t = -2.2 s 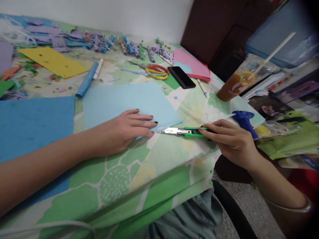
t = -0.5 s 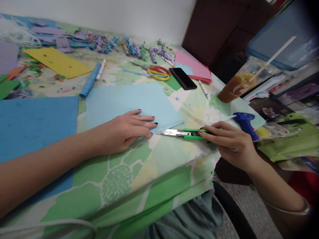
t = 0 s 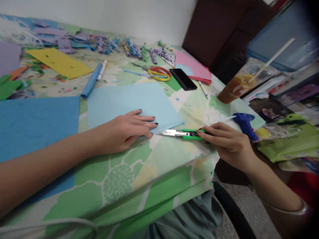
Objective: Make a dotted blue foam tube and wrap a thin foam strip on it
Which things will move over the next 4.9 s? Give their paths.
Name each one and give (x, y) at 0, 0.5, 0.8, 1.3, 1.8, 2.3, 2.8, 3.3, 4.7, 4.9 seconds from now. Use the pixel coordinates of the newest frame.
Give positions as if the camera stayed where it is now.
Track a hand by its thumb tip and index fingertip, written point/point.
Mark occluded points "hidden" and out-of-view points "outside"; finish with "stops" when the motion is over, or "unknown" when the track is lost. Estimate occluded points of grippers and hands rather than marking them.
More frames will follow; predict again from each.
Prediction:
green utility knife: (192, 134) (191, 135) (191, 134) (194, 135) (193, 130) (194, 129) (194, 129) (195, 129) (194, 128) (193, 128)
light blue foam sheet: (130, 110) (129, 110) (129, 111) (127, 109) (124, 109) (125, 109) stops
left hand: (140, 132)/(152, 140) (139, 136)/(149, 141) (138, 136)/(148, 142) (143, 134)/(152, 137) (141, 134)/(156, 132) (141, 133)/(155, 133) (141, 135)/(156, 132) (147, 134)/(166, 123) (143, 138)/(166, 121) (143, 138)/(166, 121)
right hand: (213, 138)/(197, 132) (212, 136)/(195, 133) (212, 137)/(196, 132) (214, 140)/(199, 132) (210, 134)/(196, 128) stops

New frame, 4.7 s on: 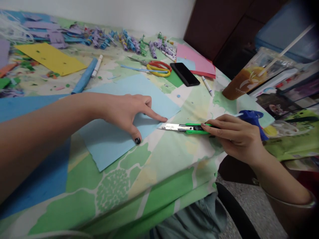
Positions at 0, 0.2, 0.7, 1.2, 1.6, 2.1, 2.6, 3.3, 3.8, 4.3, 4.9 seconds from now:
green utility knife: (196, 128) (195, 128) (195, 128) (195, 128) (198, 129) (221, 115) (188, 111) (176, 112) (183, 95) (184, 112) (187, 117)
light blue foam sheet: (122, 110) (122, 111) (122, 111) (121, 111) (121, 111) (120, 107) (119, 104) (120, 107) (123, 108) (123, 105) (124, 112)
left hand: (141, 139)/(166, 120) (141, 139)/(165, 120) (141, 140)/(165, 120) (141, 140)/(164, 120) (141, 140)/(163, 118) (159, 128)/(158, 129) (154, 120)/(159, 115) (150, 118)/(159, 113) (157, 129)/(169, 116) (159, 116)/(161, 117) (150, 115)/(157, 112)
right hand: (215, 132)/(201, 127) (215, 132)/(201, 127) (215, 132)/(200, 127) (215, 131)/(201, 126) (218, 132)/(206, 126) (235, 125)/(229, 103) (206, 113)/(189, 105) (192, 111)/(175, 106) (194, 101)/(184, 88) (199, 109)/(181, 105) (203, 113)/(185, 113)

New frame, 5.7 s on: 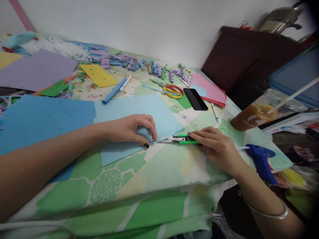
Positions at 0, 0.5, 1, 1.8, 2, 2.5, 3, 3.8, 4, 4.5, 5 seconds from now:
green utility knife: (187, 139) (188, 141) (188, 142) (190, 144) (191, 145) (201, 143) (203, 145) stops
left hand: (150, 143)/(156, 141) (146, 144)/(165, 139) (145, 151)/(170, 140) (149, 144)/(168, 137) (150, 146)/(164, 140) (144, 144)/(153, 148) (141, 149)/(155, 147) (118, 153)/(145, 153) (111, 157)/(138, 155) (78, 175)/(110, 168) unknown
right hand: (202, 141)/(187, 135) (201, 144)/(188, 137) (205, 144)/(189, 137) (212, 148)/(190, 139) (213, 149)/(190, 140) (216, 150)/(202, 136) (183, 155)/(171, 138) (163, 160)/(154, 146) (163, 160)/(154, 146) (162, 160)/(154, 146) (185, 156)/(178, 150)

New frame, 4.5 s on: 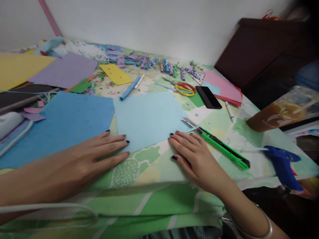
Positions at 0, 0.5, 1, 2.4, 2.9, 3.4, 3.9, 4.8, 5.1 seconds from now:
green utility knife: (217, 143) (217, 143) (211, 137) (218, 159) (207, 148) (200, 145) stops
right hand: (175, 154)/(168, 141) (199, 152)/(192, 146) (216, 145)/(213, 132) (230, 167)/(218, 156) (211, 153)/(197, 140) (208, 155)/(185, 139) (207, 153)/(185, 140) (206, 154)/(185, 141) (205, 154)/(184, 141)

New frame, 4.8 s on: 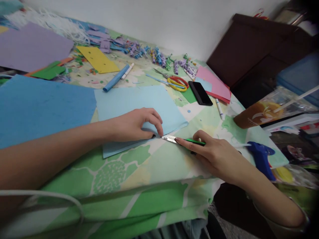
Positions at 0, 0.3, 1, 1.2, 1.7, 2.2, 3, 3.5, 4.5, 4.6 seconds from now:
left hand: (153, 133)/(161, 137) (147, 136)/(163, 137) (145, 135)/(165, 132) (145, 134)/(168, 130) (145, 134)/(166, 135) (145, 135)/(165, 133) (144, 134)/(166, 133) (147, 135)/(170, 124) (151, 135)/(171, 126) (152, 135)/(172, 126)

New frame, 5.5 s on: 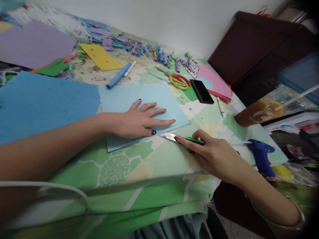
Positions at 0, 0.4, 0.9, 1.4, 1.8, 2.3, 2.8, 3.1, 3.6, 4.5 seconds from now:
left hand: (154, 132)/(173, 123) (155, 132)/(173, 123) (157, 127)/(172, 114) (145, 135)/(164, 128) (146, 135)/(166, 127) (144, 134)/(163, 133) (145, 134)/(165, 131) (146, 135)/(164, 131) (147, 135)/(166, 130) (147, 135)/(169, 122)
right hand: (194, 150)/(176, 137) (194, 150)/(176, 136) (196, 143)/(177, 130) (193, 142)/(173, 132) (195, 144)/(174, 133) (195, 144)/(174, 134) (194, 144)/(174, 133) (194, 144)/(174, 133) (193, 146)/(174, 134) (197, 146)/(178, 134)

